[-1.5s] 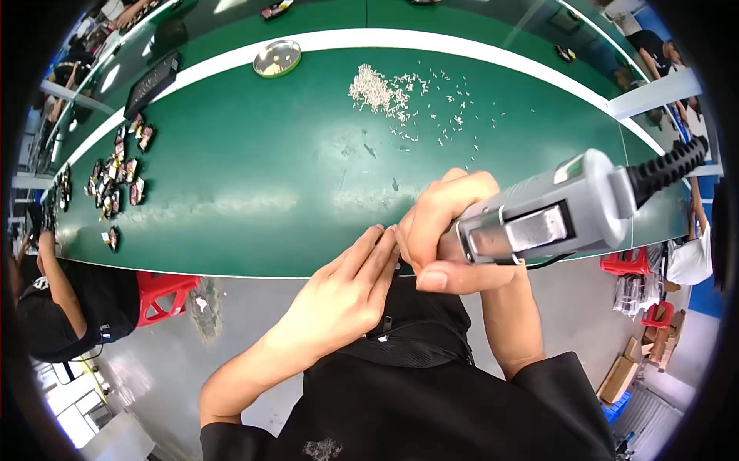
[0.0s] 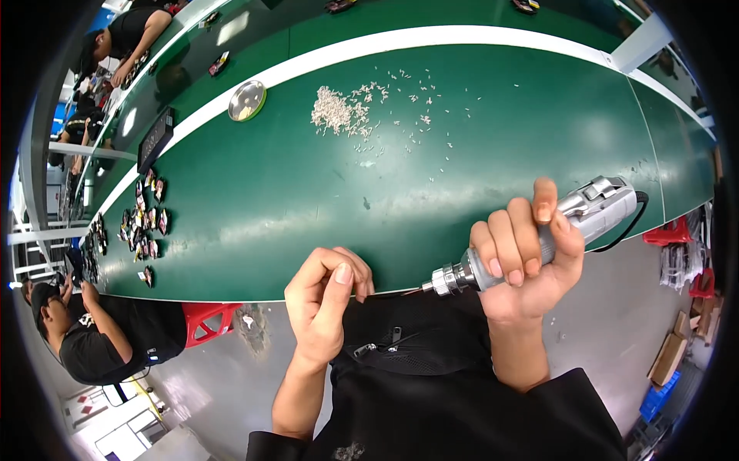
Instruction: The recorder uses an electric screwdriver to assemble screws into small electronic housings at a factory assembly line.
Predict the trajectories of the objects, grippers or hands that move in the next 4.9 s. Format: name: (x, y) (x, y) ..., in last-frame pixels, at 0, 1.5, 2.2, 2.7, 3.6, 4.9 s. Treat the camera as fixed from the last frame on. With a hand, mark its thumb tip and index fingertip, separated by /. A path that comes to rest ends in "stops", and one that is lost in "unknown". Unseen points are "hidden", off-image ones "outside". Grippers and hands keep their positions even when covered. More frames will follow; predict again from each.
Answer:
gray electric screwdriver: (548, 236) (500, 204) (487, 217) (486, 226) (441, 289) (415, 236)
small black electronic housing: (219, 63) (219, 63) (196, 84) (284, 215) (367, 269) (375, 277)
left hand: (345, 264)/(352, 281) (241, 161)/(256, 182) (201, 88)/(191, 87) (284, 241)/(297, 198) (371, 295)/(369, 267) (376, 304)/(375, 279)
right hand: (561, 213)/(550, 220) (509, 180)/(500, 187) (473, 202)/(469, 210) (475, 212)/(466, 220) (407, 295)/(401, 293) (422, 214)/(415, 231)

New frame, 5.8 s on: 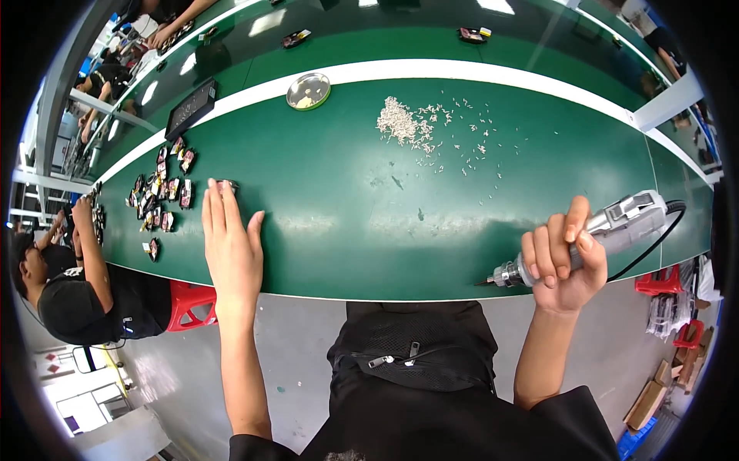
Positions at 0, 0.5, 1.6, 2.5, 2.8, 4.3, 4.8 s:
gray electric screwdriver: (583, 240) (563, 244) (533, 265) (541, 278) (543, 278) (518, 271) (516, 248)
small black electronic housing: (230, 188) (198, 162) stops
left hand: (258, 216)/(240, 184) (368, 134)/(368, 127) (336, 232)/(351, 235) (388, 282)/(394, 275) (384, 270)/(384, 270) (416, 302)/(416, 302) (236, 82)/(232, 84)
right hand: (582, 240)/(571, 240) (558, 236)/(551, 242) (532, 248)/(524, 254) (547, 256)/(536, 261) (548, 256)/(538, 262) (569, 244)/(554, 241) (517, 236)/(507, 241)

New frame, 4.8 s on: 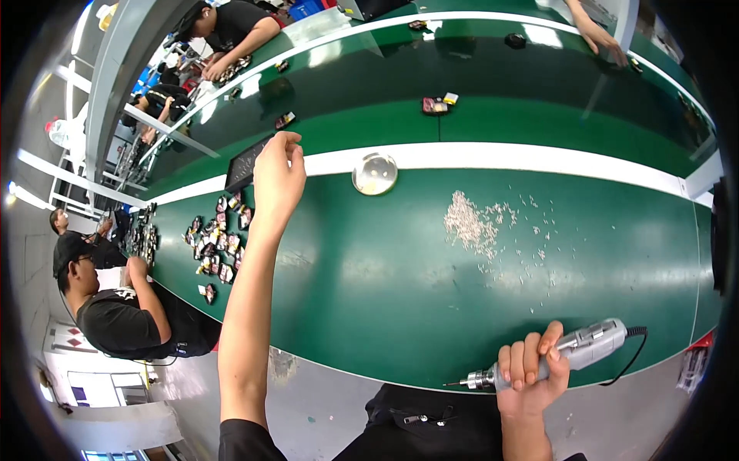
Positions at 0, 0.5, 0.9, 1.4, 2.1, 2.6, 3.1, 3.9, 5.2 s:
gray electric screwdriver: (554, 356) (561, 349) (556, 347) (507, 396) (511, 399) (537, 373) (514, 376) (613, 368) (590, 352)
small black electronic housing: (285, 120) (281, 121) (372, 271) (445, 354) (459, 370) (461, 370) (463, 372) (319, 288) (254, 262)
left hand: (301, 147)/(296, 147) (287, 120)/(267, 116) (366, 286)/(370, 252) (430, 354)/(442, 341) (443, 379)/(449, 360) (435, 388)/(449, 363) (444, 389)/(453, 367) (328, 316)/(313, 293) (440, 231)/(440, 228)
right hand: (558, 346)/(548, 347) (557, 350)/(545, 353) (548, 350)/(540, 351) (496, 393)/(491, 393) (494, 401)/(490, 398) (565, 358)/(542, 358) (509, 371)/(511, 367) (606, 379)/(601, 373) (583, 348)/(577, 351)

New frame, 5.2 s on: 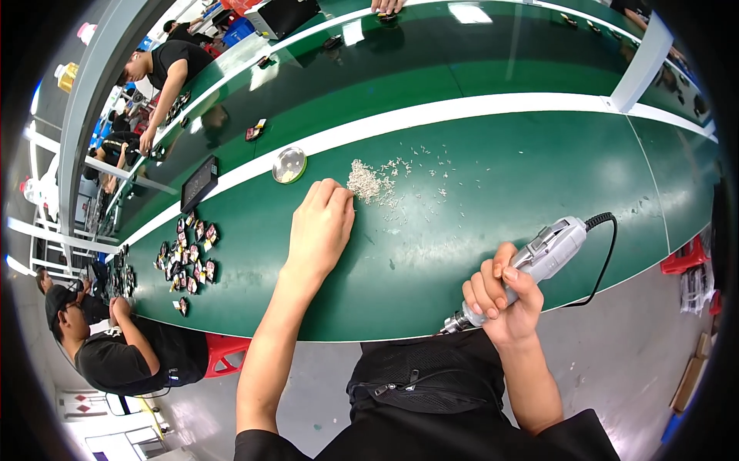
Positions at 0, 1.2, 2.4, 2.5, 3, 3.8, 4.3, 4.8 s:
gray electric screwdriver: (520, 272) (457, 345) (512, 264) (510, 267) (494, 296) (489, 315) (500, 284) (480, 272)
small black electronic housing: (254, 131) (254, 131) (254, 131) (254, 131) (254, 131) (254, 131) (254, 131) (202, 159)
left hand: (347, 201)/(345, 198) (366, 365)/(381, 365) (387, 300)/(393, 301) (382, 298)/(393, 300) (378, 329)/(402, 334) (389, 336)/(409, 341) (401, 319)/(406, 314) (212, 175)/(202, 157)
right hand: (509, 269)/(505, 274) (499, 320)/(485, 320) (535, 234)/(525, 240) (539, 233)/(528, 238) (539, 261)/(522, 267) (539, 291)/(521, 294) (531, 251)/(517, 254) (488, 253)/(481, 261)

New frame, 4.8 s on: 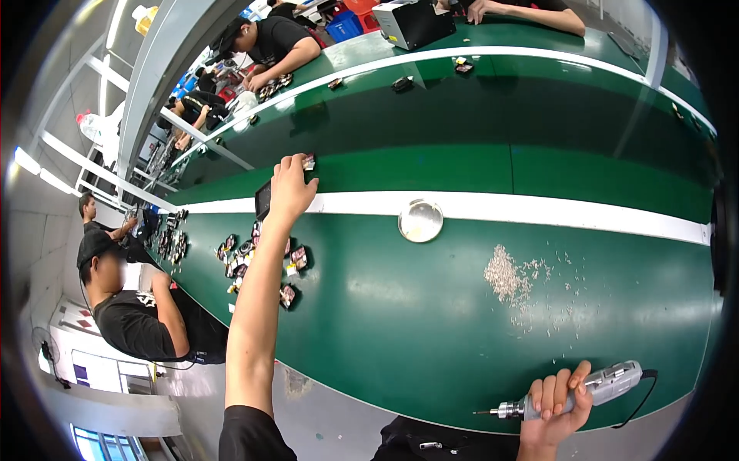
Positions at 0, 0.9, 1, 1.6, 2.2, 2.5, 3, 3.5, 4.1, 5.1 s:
gray electric screwdriver: (572, 393) (574, 392) (571, 392) (558, 424) (531, 443) (539, 439) (575, 429) (563, 423) (558, 447) (600, 431)
small black electronic housing: (308, 163) (386, 274) (389, 288) (410, 326) (499, 416) (500, 418) (499, 420) (498, 419) (496, 421) (383, 285)
left hand: (313, 180)/(306, 156) (369, 283)/(380, 270) (372, 296)/(384, 283) (406, 318)/(411, 308) (479, 422)/(494, 407) (481, 426)/(495, 410) (469, 432)/(488, 411) (473, 429)/(492, 412) (474, 425)/(493, 408) (542, 414)/(542, 409)
right hand: (585, 379)/(576, 383) (573, 382)/(568, 383) (574, 382)/(568, 382) (563, 411)/(557, 412) (504, 440)/(502, 438) (511, 441)/(508, 438) (608, 429)/(578, 425) (583, 423)/(566, 421) (501, 460)/(517, 448) (608, 428)/(597, 430)

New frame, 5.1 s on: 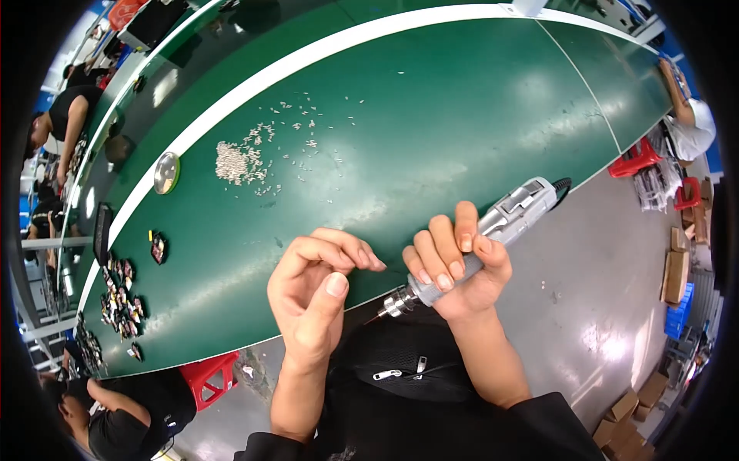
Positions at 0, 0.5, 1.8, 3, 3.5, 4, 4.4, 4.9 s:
gray electric screwdriver: (476, 244) (483, 245) (471, 251) (472, 251) (469, 252) (466, 254) stops
left hand: (332, 265)/(335, 260) (304, 248)/(307, 264) (340, 269)/(321, 240) (353, 282)/(314, 249) (353, 292)/(316, 249) (355, 303)/(318, 245) (353, 309)/(315, 249) (352, 315)/(318, 260)

